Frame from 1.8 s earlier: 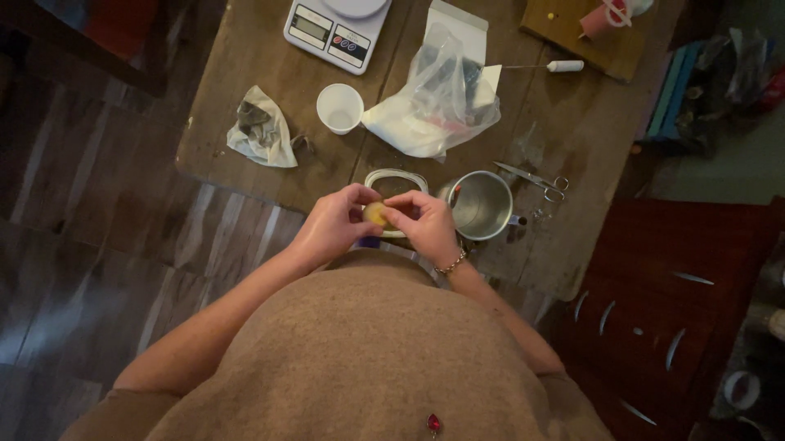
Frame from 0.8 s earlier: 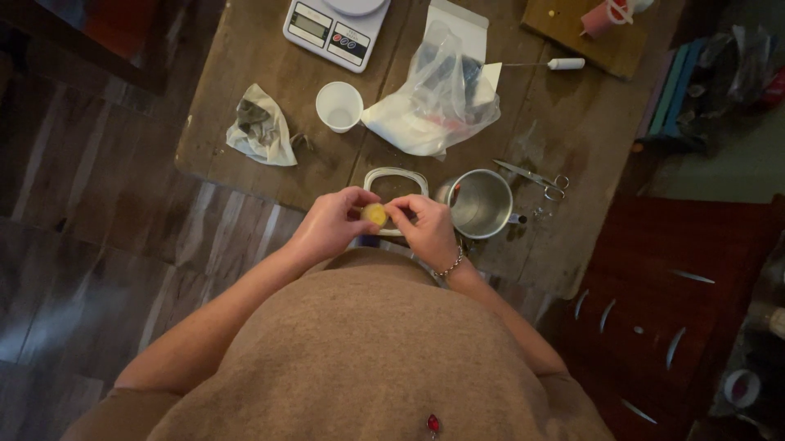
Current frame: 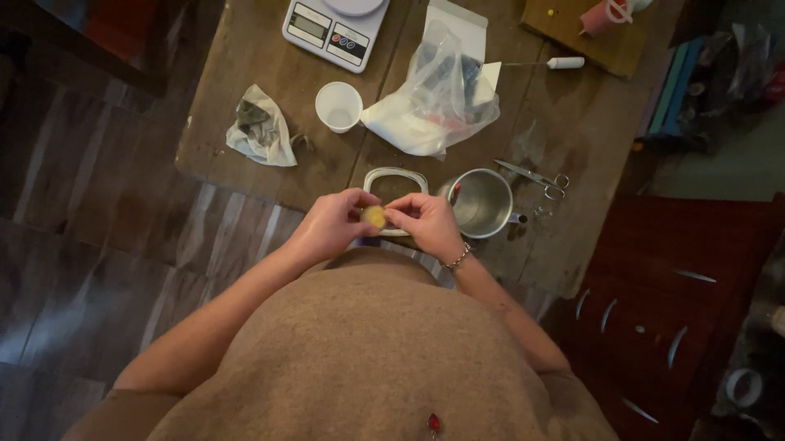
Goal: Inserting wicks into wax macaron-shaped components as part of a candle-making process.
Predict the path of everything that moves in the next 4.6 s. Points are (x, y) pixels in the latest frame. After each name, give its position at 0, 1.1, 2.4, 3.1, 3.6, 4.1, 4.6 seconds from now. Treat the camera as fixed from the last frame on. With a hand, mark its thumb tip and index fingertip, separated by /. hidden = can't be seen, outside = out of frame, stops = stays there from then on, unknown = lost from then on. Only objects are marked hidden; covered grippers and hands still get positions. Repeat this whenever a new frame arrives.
left hand: (375, 230)/(375, 203) (384, 221)/(380, 193) (378, 226)/(376, 197) (377, 228)/(377, 200) (376, 226)/(374, 175) (381, 225)/(381, 196) (381, 226)/(378, 196)

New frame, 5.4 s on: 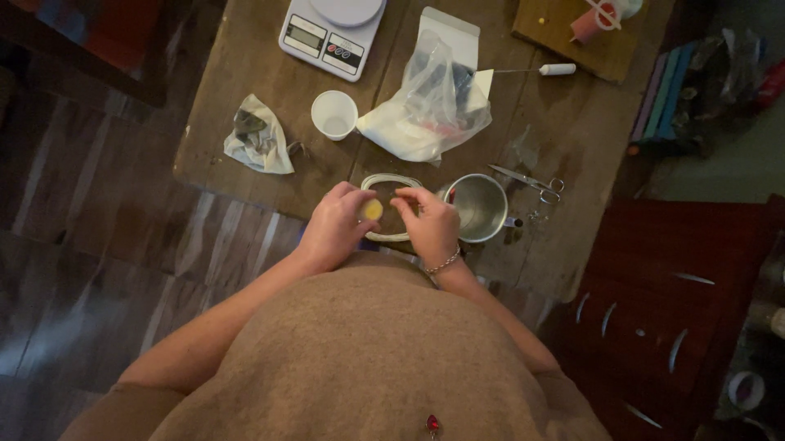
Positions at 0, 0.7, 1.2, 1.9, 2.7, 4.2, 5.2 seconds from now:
right hand: (396, 199)/(398, 187) (387, 204)/(387, 198) (387, 203)/(391, 201) (389, 206)/(388, 198) (386, 206)/(387, 199) (386, 205)/(388, 199) (392, 201)/(394, 199)

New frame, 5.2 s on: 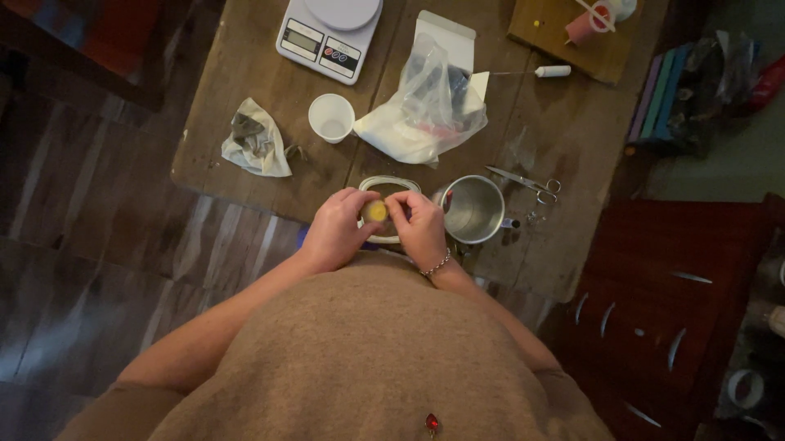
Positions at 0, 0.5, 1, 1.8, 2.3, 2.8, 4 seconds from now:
right hand: (389, 202)/(391, 200) (387, 205)/(388, 202) (387, 207)/(388, 202) (386, 205)/(389, 202) (386, 203)/(385, 199) (387, 207)/(385, 204) (387, 223)/(389, 200)

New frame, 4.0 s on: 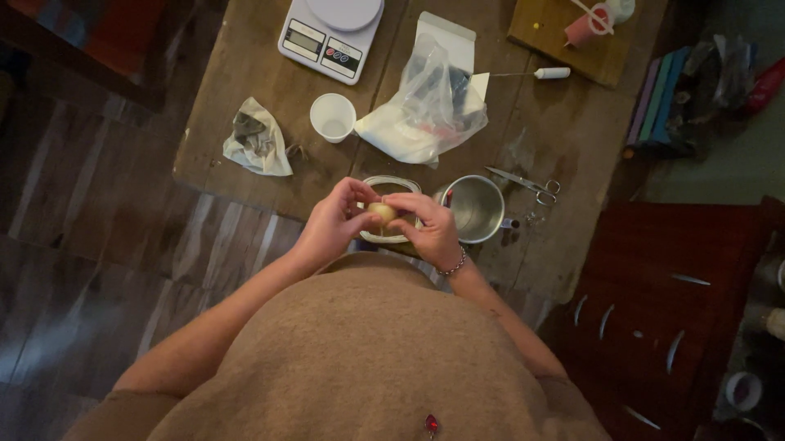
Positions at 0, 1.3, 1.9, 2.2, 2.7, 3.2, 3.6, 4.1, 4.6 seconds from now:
right hand: (389, 224)/(391, 201) (393, 217)/(392, 201) (392, 217)/(389, 199) (390, 217)/(386, 194) (390, 212)/(395, 204) stops

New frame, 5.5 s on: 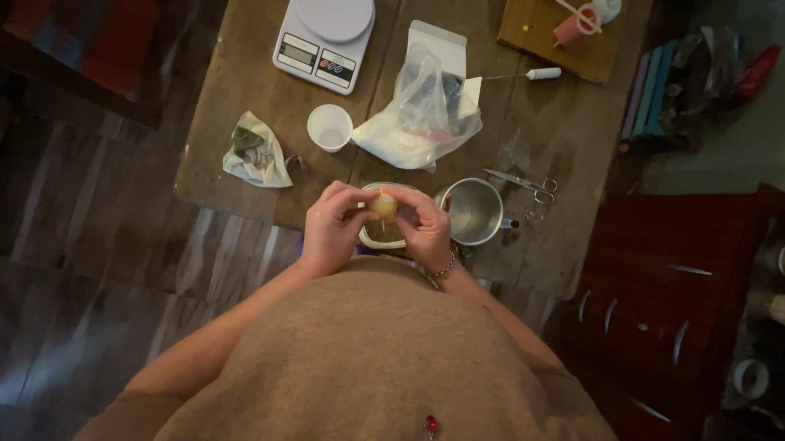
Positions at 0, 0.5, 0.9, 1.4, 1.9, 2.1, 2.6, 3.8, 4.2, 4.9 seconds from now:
yellow wax macaron with wick in a translucent mold: (383, 206) (387, 206) (391, 205) (392, 204) (392, 202) (391, 203) (396, 202) (397, 197) (394, 194) (394, 190)
left hand: (372, 213)/(374, 196) (376, 214)/(380, 198) (379, 213)/(384, 195) (380, 213)/(387, 196) (384, 212)/(384, 206) (384, 213)/(383, 211) (381, 215)/(388, 193) (380, 211)/(386, 194) (380, 208)/(386, 198) (385, 208)/(384, 181)
right hand: (389, 216)/(391, 191) (396, 216)/(402, 197) (398, 215)/(406, 201) (399, 215)/(406, 187) (399, 212)/(407, 201) (403, 215)/(408, 203) (403, 213)/(409, 202) (403, 208)/(408, 188) (405, 208)/(411, 194) (397, 206)/(405, 180)

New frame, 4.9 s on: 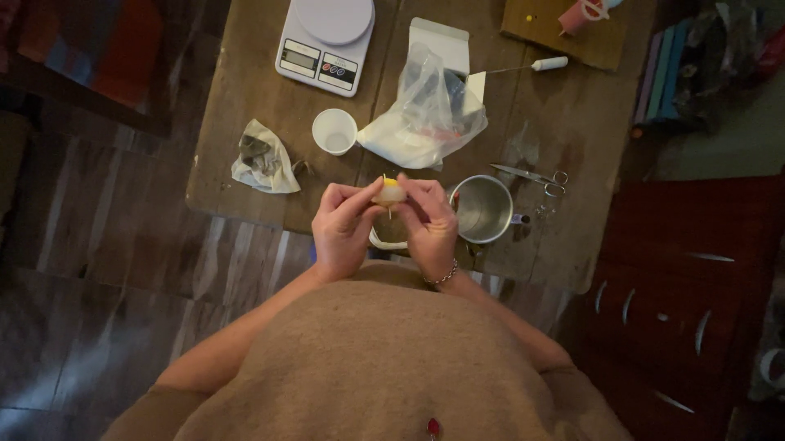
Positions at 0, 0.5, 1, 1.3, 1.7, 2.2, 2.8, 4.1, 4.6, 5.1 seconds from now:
yellow wax macaron with wick in a translucent mold: (389, 190) (384, 191) (387, 186) (382, 191) (380, 202) (382, 204) (381, 204) stops
left hand: (382, 208)/(377, 182) (372, 205)/(374, 198) (377, 204)/(372, 189) (356, 185)/(366, 175) (364, 195)/(381, 186) (369, 194)/(386, 187) (380, 211)/(394, 192) (371, 202)/(393, 194) (370, 207)/(390, 194) (364, 196)/(387, 195)
right hand: (394, 205)/(400, 179) (395, 204)/(401, 194) (397, 200)/(402, 185) (398, 198)/(397, 181) (392, 216)/(383, 188) (388, 221)/(385, 193) (391, 215)/(394, 205) (391, 217)/(391, 196) (391, 218)/(391, 210) (384, 223)/(382, 195)

